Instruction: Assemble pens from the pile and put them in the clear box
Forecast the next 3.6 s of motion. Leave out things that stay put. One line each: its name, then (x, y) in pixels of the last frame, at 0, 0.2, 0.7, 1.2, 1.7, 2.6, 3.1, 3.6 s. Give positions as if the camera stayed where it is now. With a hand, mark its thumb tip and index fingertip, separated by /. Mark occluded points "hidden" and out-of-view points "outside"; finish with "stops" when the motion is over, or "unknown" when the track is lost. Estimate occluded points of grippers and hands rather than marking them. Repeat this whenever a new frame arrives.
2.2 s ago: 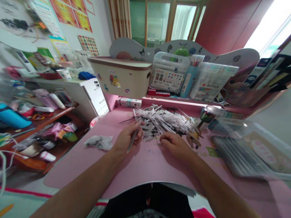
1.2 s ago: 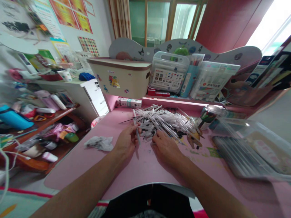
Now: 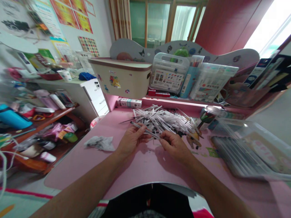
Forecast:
translucent gel pen: (147, 131) (148, 132) (148, 133) (148, 133) (150, 135) (193, 133) (265, 141) (247, 142)
left hand: (148, 127)/(145, 128) (148, 127)/(146, 129) (150, 129)/(146, 130) (150, 130)/(147, 131) (154, 135)/(152, 136) (146, 128)/(144, 124) (148, 130)/(146, 126) (148, 130)/(146, 127)
right hand: (161, 141)/(160, 144) (161, 139)/(159, 142) (161, 141)/(158, 144) (160, 141)/(159, 145) (157, 145)/(157, 149) (193, 138)/(191, 106) (257, 133)/(246, 122) (249, 138)/(238, 137)

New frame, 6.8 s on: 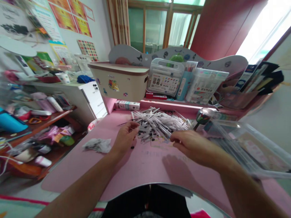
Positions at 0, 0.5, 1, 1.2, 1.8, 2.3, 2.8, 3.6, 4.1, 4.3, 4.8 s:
translucent gel pen barrel: hidden hidden hidden hidden (138, 128) (141, 135) (147, 141) (147, 142) (146, 142) (145, 141) (142, 139)
thin black ink refill: hidden hidden hidden hidden hidden (151, 135) (168, 126) (163, 132) (161, 133) (158, 133) hidden
left hand: (140, 128)/(139, 127) (134, 134)/(137, 136) (143, 138)/(146, 139) (145, 139)/(148, 140) (140, 124)/(140, 129) (142, 127)/(147, 133) (151, 141)/(154, 140) (150, 145)/(154, 140) (148, 146)/(152, 142) (147, 143)/(151, 142) (146, 137)/(150, 128)
right hand: (174, 144)/(171, 147) (154, 143)/(153, 147) (159, 137)/(160, 138) (159, 135)/(160, 136) (156, 139)/(153, 138) (158, 134)/(153, 133) (176, 121)/(176, 122) (170, 124)/(175, 124) (169, 125)/(174, 125) (168, 126)/(173, 126) (157, 136)/(156, 128)

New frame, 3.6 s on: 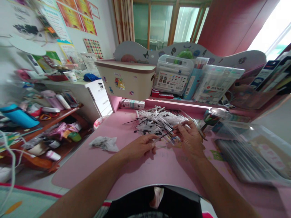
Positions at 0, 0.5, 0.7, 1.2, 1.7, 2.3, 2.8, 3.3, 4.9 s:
translucent gel pen barrel: (153, 142) (152, 142) (151, 141) (148, 139) (137, 139) (148, 138) (150, 138) (154, 141) (155, 143)
left hand: (156, 145)/(160, 140) (155, 146)/(158, 143) (153, 144)/(157, 142) (152, 137)/(156, 128) (147, 126)/(150, 120) (154, 135)/(154, 133) (154, 137)/(157, 132) (153, 144)/(160, 143) (154, 145)/(157, 149)
right hand: (178, 125)/(183, 124) (176, 126)/(181, 125) (176, 126)/(181, 126) (163, 136)/(163, 128) (142, 162)/(136, 151) (147, 153)/(145, 154) (160, 143)/(158, 143) (161, 138)/(161, 136) (160, 142)/(159, 142)

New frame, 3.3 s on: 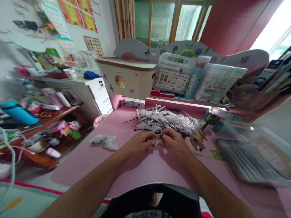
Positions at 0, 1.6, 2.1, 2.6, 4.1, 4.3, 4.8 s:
translucent gel pen barrel: (155, 139) (155, 141) (155, 141) (154, 142) (139, 129) (142, 130) (145, 129)
left hand: (153, 143)/(160, 141) (154, 144)/(157, 147) (154, 144)/(156, 147) (153, 144)/(157, 147) (143, 121)/(144, 124) (144, 122)/(142, 126) (146, 124)/(143, 126)
right hand: (161, 137)/(161, 135) (160, 141)/(159, 141) (162, 142)/(160, 142) (161, 141)/(161, 142) (154, 143)/(151, 143) (156, 145)/(155, 148) (161, 143)/(157, 141)

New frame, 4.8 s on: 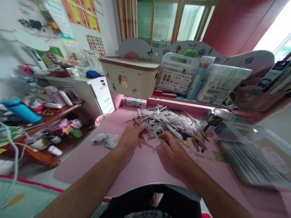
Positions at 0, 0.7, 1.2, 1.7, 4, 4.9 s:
translucent gel pen barrel: (146, 129) (152, 132) (152, 133) (153, 133) hidden hidden
left hand: (148, 124)/(145, 126) (151, 127)/(151, 129) (154, 128)/(151, 130) (154, 129)/(151, 130) (153, 132)/(152, 129) (154, 133)/(155, 133)
right hand: (163, 143)/(159, 141) (163, 138)/(164, 140) (163, 139)/(165, 139) (162, 140)/(165, 140) (264, 135)/(266, 144) (173, 142)/(173, 144)

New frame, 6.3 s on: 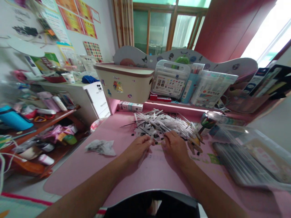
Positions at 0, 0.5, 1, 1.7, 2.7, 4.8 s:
translucent gel pen barrel: (149, 142) (153, 145) (154, 146) (154, 143) (142, 153) (154, 147)
thin black ink refill: hidden (171, 135) (166, 138) hidden hidden hidden
left hand: (154, 141)/(154, 144) (158, 145)/(159, 148) (161, 150)/(161, 150) (157, 145)/(159, 148) (154, 142)/(156, 144) (158, 151)/(159, 153)
right hand: (166, 138)/(163, 139) (177, 130)/(178, 132) (172, 133)/(173, 134) (163, 142)/(161, 137) (157, 147)/(152, 144) (161, 145)/(159, 142)

